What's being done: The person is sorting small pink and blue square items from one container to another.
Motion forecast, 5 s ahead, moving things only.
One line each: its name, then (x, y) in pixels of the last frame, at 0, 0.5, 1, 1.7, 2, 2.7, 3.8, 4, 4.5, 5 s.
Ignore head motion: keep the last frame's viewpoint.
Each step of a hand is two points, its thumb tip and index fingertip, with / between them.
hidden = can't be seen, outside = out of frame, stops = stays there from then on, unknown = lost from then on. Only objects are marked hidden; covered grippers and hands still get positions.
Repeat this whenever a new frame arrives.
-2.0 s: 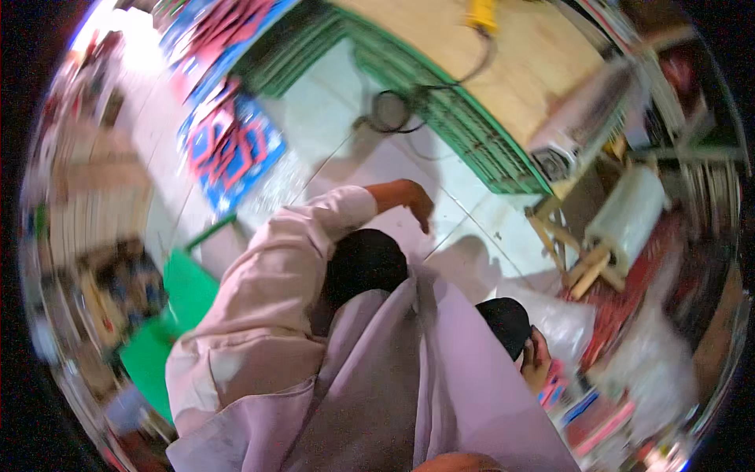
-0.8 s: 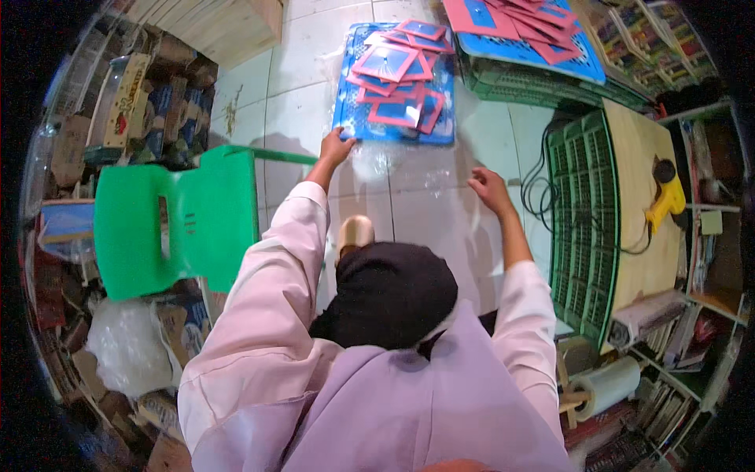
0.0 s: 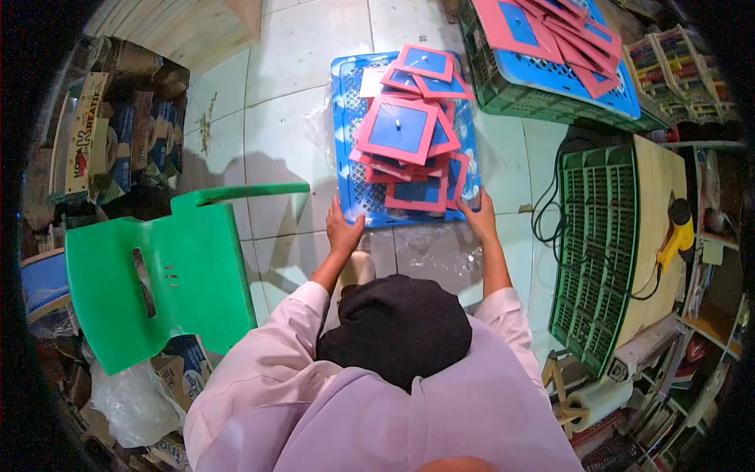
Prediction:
blue plastic tray: (405, 139) (409, 160) (409, 160) (409, 160) (409, 160) (409, 160) hidden hidden hidden hidden
pink tile with blue square: (398, 127) (405, 164) (380, 203) (448, 186) (441, 185) (441, 185) hidden hidden hidden hidden
pink tile with blue square: (425, 61) (425, 61) (425, 61) (425, 61) (423, 71) (413, 113) hidden hidden hidden hidden
pink tile with blue circle: hidden hidden hidden hidden hidden hidden (431, 471) (424, 466) outside (408, 469)
left hand: (362, 216)/(335, 197) (391, 157)/(378, 141) (360, 138)/(346, 129) (399, 96)/(376, 82) (414, 86)/(398, 83) (379, 117)/(354, 120) (451, 446)/(468, 453) (438, 451)/(463, 454) stops
right hand: (457, 202)/(482, 188) (431, 161)/(457, 143) (421, 215)/(435, 196) (478, 195)/(477, 186) (482, 185)/(483, 183) (485, 244)/(526, 236) (403, 438)/(406, 439) (408, 450)/(413, 454) outside outside

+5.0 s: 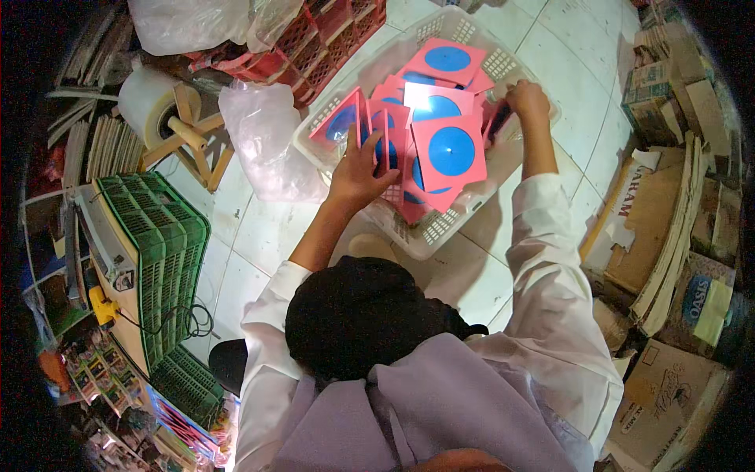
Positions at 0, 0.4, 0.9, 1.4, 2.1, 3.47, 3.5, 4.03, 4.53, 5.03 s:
pink tile with blue circle: (447, 60) (447, 57) (498, 14) (471, 37) (443, 42) stops
pink tile with blue circle: (436, 109) (436, 109) (436, 109) (436, 109) (461, 81) (498, 78) (498, 78) (498, 78) hidden hidden
pink tile with blue circle: (451, 151) (451, 151) (451, 151) (451, 151) (451, 151) (450, 155) (458, 144) (505, 105) (502, 100) hidden
stack of pink tiles with blue circles: hidden hidden hidden hidden hidden hidden hidden hidden (379, 131) (440, 91)
left hand: (393, 175)/(379, 131) (369, 179)/(360, 136) (378, 183)/(366, 137) (388, 186)/(372, 136) (372, 161)/(365, 125) (400, 172)/(377, 124) (396, 171)/(375, 125) (393, 168)/(368, 122) (355, 153)/(325, 128) (328, 124)/(326, 101)
right hand: (509, 93)/(523, 86) (456, 63)/(468, 70) (526, 33)/(532, 23) (489, 31)/(490, 23) (476, 82)/(492, 67) (467, 156)/(475, 139) (480, 143)/(486, 126) (519, 80)/(514, 66) (375, 147)/(398, 126) (466, 87)/(477, 92)

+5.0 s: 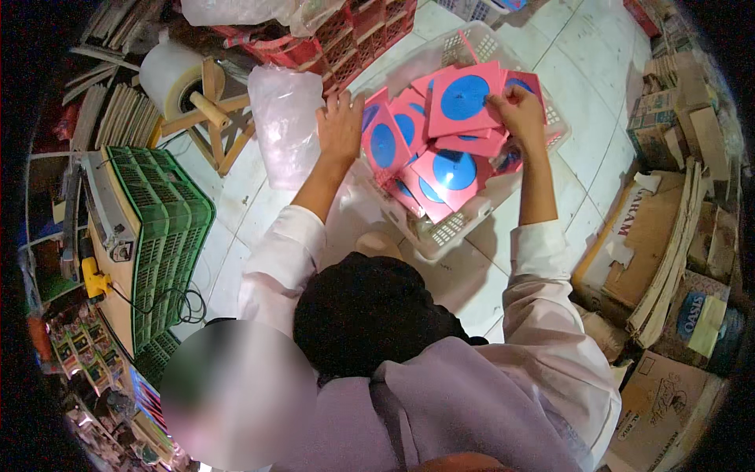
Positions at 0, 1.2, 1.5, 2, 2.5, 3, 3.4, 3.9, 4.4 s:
white plastic basket: (448, 137) (448, 137) (442, 139) (444, 120) (454, 113) stops
stack of pink tiles with blue circles: (464, 98) (459, 139) (453, 170) (417, 154) (420, 148) (306, 107) (262, 106) (301, 120) (388, 66)
stack of pink tiles with blue circles: hidden (386, 101) (386, 101) (386, 101) (386, 101) (386, 101) (391, 99) (507, 134) (498, 128)
left hand: (352, 118)/(352, 95) (427, 172)/(430, 144) (406, 195)/(361, 157) (380, 166)/(354, 124) (294, 183)/(288, 115) (272, 127)/(275, 110) (244, 121)/(244, 110) (284, 130)/(281, 129) (378, 76)/(372, 68)
right hand: (489, 97)/(498, 103) (478, 155)/(476, 133) (466, 174)/(473, 156) (418, 161)/(447, 153) (435, 150)/(435, 115) (429, 113)/(447, 113) (407, 113)/(415, 119) (516, 127)/(513, 121) (511, 131)/(503, 107)

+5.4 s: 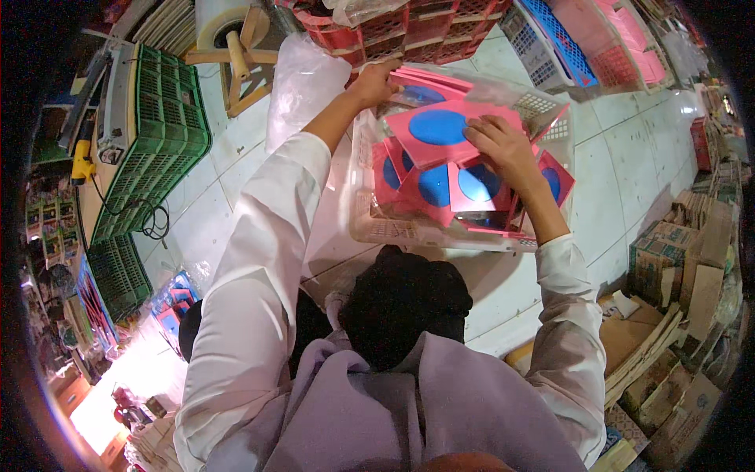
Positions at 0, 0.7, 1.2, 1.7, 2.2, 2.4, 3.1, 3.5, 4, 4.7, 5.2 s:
stack of pink tiles with blue circles: (425, 87) (428, 90) (439, 96) (427, 87) (410, 84) stops
stack of pink tiles with blue circles: (439, 127) (436, 99) (445, 109) (440, 117) (424, 119) (424, 119) (424, 119) (424, 119) hidden hidden hidden
few pink tiles with blue circles: hidden hidden (492, 131) (515, 128) (460, 127) stops
stack of pink tiles with blue circles: hidden hidden hidden hidden (408, 174) (411, 159) (507, 135) (500, 119) (508, 143) (512, 130) (512, 130)
stack of pink tiles with blue circles: hidden hidden hidden hidden hidden hidden (405, 170) (405, 170) (405, 170) (408, 170) (411, 142)
left hand: (404, 88)/(402, 62) (422, 114)/(424, 71) (414, 102)/(427, 80) (422, 100)/(442, 78) (422, 91)/(439, 74) (418, 89)/(437, 72) (403, 106)/(427, 78) (402, 111)/(423, 89) (410, 127)/(447, 109) (400, 116)/(431, 107) (430, 121)/(430, 103)
right hand: (480, 149)/(468, 130) (432, 105)/(437, 66) (462, 157)/(457, 122) (531, 152)/(523, 137) (394, 166)/(384, 157) (403, 164)/(399, 156) (532, 155)/(533, 133) (511, 137)/(526, 109) (529, 156)/(544, 147) (421, 172)/(446, 180) (449, 148)/(445, 133)

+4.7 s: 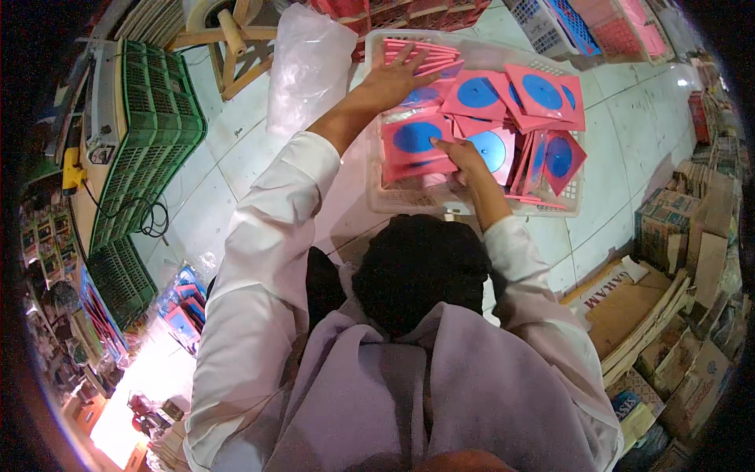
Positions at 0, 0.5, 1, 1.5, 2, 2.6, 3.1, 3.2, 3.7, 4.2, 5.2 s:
stack of pink tiles with blue circles: (416, 138) (422, 109) (422, 105) (422, 95) (404, 83) (401, 59) (417, 124) (420, 135) (440, 135) (425, 123) (426, 123)
few pink tiles with blue circles: hidden (437, 152) (437, 152) (435, 159) (402, 155) (410, 104) (410, 105) (411, 105) (411, 106) (413, 99) hidden
left hand: (406, 83)/(437, 74) (442, 86)/(438, 69) (416, 107)/(417, 96) (417, 94)/(410, 80) (395, 74)/(402, 55) (389, 54)/(395, 31) (401, 109)/(421, 83) (408, 125)/(429, 104) (418, 141)/(433, 131) (416, 129)/(422, 124) (431, 121)/(447, 114)
right hand: (430, 140)/(453, 147) (459, 113)/(455, 98) (438, 117)/(429, 99) (437, 157)/(411, 115) (426, 151)/(418, 138) (432, 128)/(427, 106) (447, 123)/(455, 104) (450, 121)/(459, 104) (440, 110)/(447, 101) (431, 75)/(430, 64) (517, 124)/(509, 81)

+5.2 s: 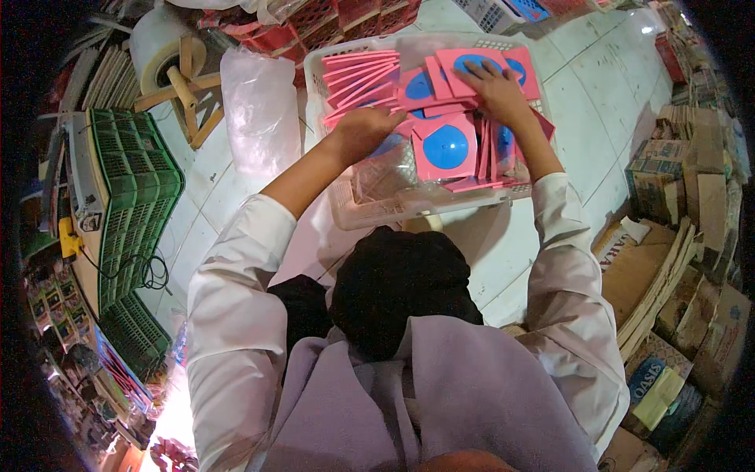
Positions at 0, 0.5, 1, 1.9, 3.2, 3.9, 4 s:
stack of pink tiles with blue circles: (474, 71) (482, 75) (424, 170) (378, 170) (377, 178) (370, 173) (370, 173)
pink tile with blue circle: hidden hidden (452, 99) (452, 99) (435, 151) (381, 125) (381, 126)
left hand: (387, 128)/(401, 117) (391, 126)/(396, 114) (345, 139)/(359, 124) (372, 168)/(379, 145) (381, 161)/(385, 137) (360, 136)/(367, 122) (358, 137)/(364, 124)
right hand: (479, 109)/(458, 68) (505, 94)/(489, 58) (478, 166)/(449, 138) (416, 176)/(418, 137) (468, 140)/(461, 122) (392, 121)/(392, 113) (393, 127)/(394, 119)

